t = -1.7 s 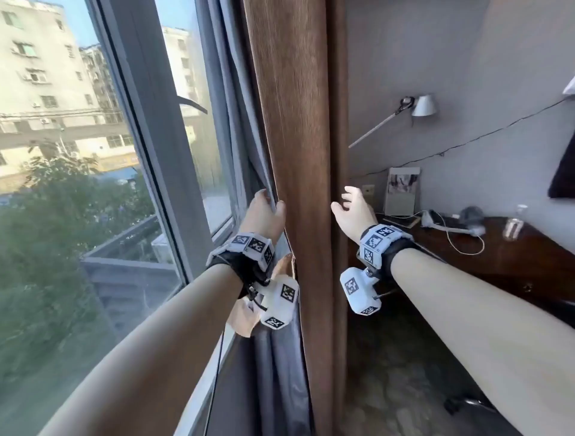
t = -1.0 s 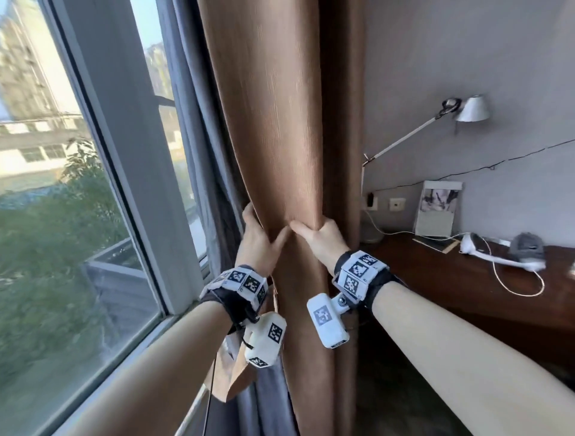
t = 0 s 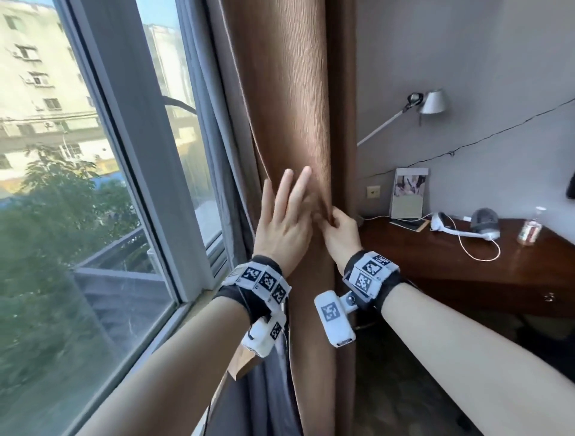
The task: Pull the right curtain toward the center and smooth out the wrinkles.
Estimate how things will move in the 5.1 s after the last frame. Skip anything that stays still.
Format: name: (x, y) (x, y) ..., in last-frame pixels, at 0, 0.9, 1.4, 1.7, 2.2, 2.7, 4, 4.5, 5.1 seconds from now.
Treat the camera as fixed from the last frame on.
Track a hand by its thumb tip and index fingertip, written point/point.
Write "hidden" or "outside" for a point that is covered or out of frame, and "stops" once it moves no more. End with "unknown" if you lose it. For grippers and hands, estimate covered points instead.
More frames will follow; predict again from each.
brown curtain: (305, 180) (321, 195) (315, 184) (306, 183) (321, 180) (314, 166) (320, 164) (323, 165) (320, 160)
left hand: (308, 213)/(310, 198) (332, 186)/(320, 190) (311, 195)/(322, 150) (300, 194)/(307, 186) (337, 177)/(311, 190) (321, 197)/(323, 150) (323, 185)/(346, 148) (325, 183)/(331, 185) (340, 164)/(319, 184)
right hand: (316, 214)/(311, 210) (338, 187)/(337, 187) (332, 198)/(339, 189) (318, 195)/(319, 189) (322, 188)/(314, 189) (334, 181)/(344, 170) (342, 179)/(350, 172) (334, 175)/(335, 168) (325, 178)/(323, 173)

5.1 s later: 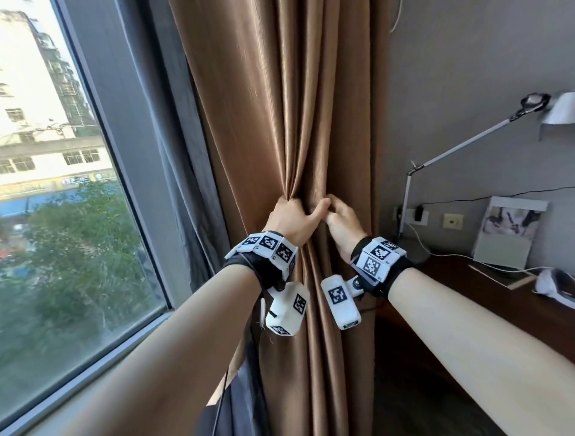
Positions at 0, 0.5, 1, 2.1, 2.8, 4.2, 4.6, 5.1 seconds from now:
brown curtain: (305, 189) (303, 231) (306, 225) (313, 205) (312, 206) (312, 215) stops
left hand: (328, 198)/(304, 219) (314, 228)/(300, 218) (300, 234)/(321, 196) (309, 231)/(316, 228) (301, 227)/(306, 229) (311, 221)/(320, 211) (314, 219)/(320, 213) (308, 217)/(316, 212)
right hand: (317, 211)/(310, 205) (322, 235)/(300, 217) (341, 213)/(343, 204) (340, 211)/(350, 201) (340, 223)/(346, 225) (332, 212)/(329, 214) (348, 210)/(358, 203) (361, 213)/(358, 216)

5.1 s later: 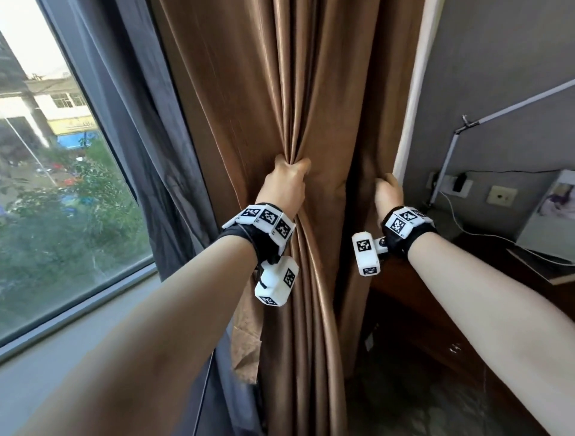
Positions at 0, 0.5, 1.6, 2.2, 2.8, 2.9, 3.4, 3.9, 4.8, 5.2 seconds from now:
brown curtain: (310, 175) (311, 164) (293, 180) (310, 162) (298, 168) (296, 162) (306, 163) (299, 148) (291, 155) (302, 158)
left hand: (294, 178)/(307, 172) (309, 189)/(312, 183) (303, 204)/(286, 198) (307, 196)/(331, 141) (293, 189)/(299, 180) (292, 187)/(299, 180) (291, 183)/(301, 177) (325, 176)/(305, 171) (314, 187)/(311, 186) (320, 202)/(328, 172)
right hand: (371, 178)/(367, 182) (321, 195)/(320, 175) (293, 231)/(289, 211) (350, 179)/(377, 155) (331, 185)/(336, 162) (322, 182)/(322, 168) (340, 192)/(339, 179) (310, 206)/(307, 189) (283, 228)/(293, 194) (313, 202)/(318, 196)

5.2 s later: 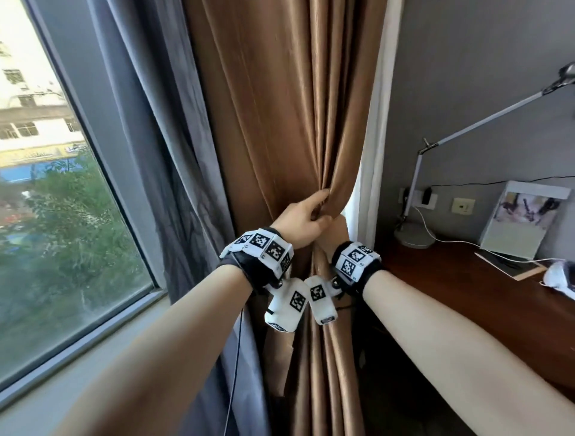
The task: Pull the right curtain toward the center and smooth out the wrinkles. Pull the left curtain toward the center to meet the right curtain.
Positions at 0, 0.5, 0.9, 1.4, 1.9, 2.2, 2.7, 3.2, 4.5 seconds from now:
brown curtain: (305, 180) (320, 189) (319, 201) (321, 198) (312, 186) (305, 183) (332, 181) (334, 179) (329, 171)
grey curtain: (180, 198) (168, 181) (173, 188) (170, 188) (224, 191) (234, 188) (250, 187) (257, 186) (259, 178)
left hand: (329, 219)/(331, 191) (231, 224)/(215, 188) (209, 204)/(150, 174) (194, 203)/(142, 178) (262, 221)/(254, 207) (277, 222)/(274, 223) (259, 208)/(259, 213) (292, 221)/(288, 228) (290, 226)/(277, 235)
right hand: (317, 220)/(319, 214) (316, 222)/(332, 217) (312, 228)/(328, 229) (307, 231)/(330, 227) (296, 236)/(303, 226) (264, 243)/(276, 220) (292, 232)/(304, 225) (296, 233)/(309, 222) (270, 238)/(294, 218)

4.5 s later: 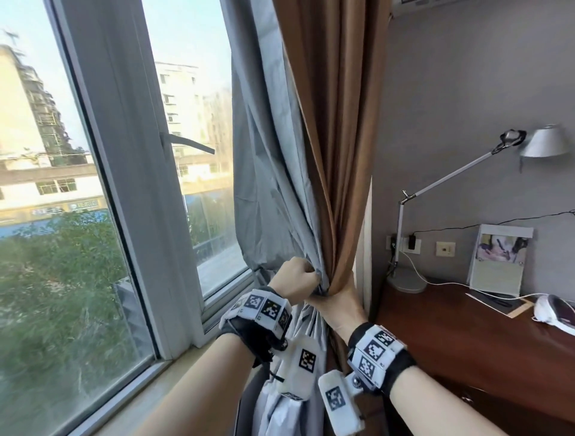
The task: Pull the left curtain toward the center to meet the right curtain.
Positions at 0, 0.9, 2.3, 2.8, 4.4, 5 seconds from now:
brown curtain: (344, 225) (354, 227) (365, 251) (346, 251) (338, 250) (351, 251)
grey curtain: (283, 234) (307, 248) (308, 269) (305, 266) stops
left hand: (316, 278)/(305, 287) (303, 261)/(299, 267) (302, 285)/(277, 262) (310, 280)/(308, 293) (299, 281)/(303, 282) (325, 274)/(323, 287)
right hand: (295, 291)/(313, 270) (334, 281)/(348, 274) (340, 286)/(353, 274) (310, 275)/(342, 271) (287, 276)/(327, 265) (315, 272)/(332, 266)

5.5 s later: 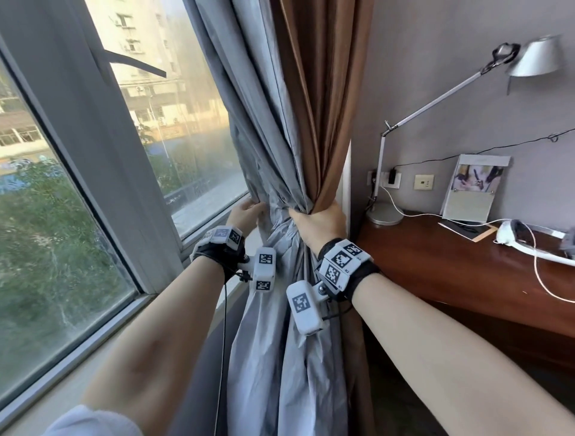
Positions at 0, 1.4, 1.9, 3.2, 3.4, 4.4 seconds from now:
brown curtain: (323, 175) (300, 174) (301, 181) (316, 182) (313, 184) (311, 196)
grey curtain: (279, 193) (265, 192) (267, 194) (280, 195) (278, 197) (268, 209)
left hand: (270, 205)/(270, 206) (293, 206)/(290, 190) (296, 205)/(301, 193) (311, 206)/(315, 200) (306, 205)/(307, 196) (298, 200)/(288, 184)
right hand: (288, 204)/(308, 200) (264, 214)/(287, 198) (277, 222)/(282, 212) (295, 222)/(294, 209) (291, 224)/(290, 213) (290, 217)/(343, 209)

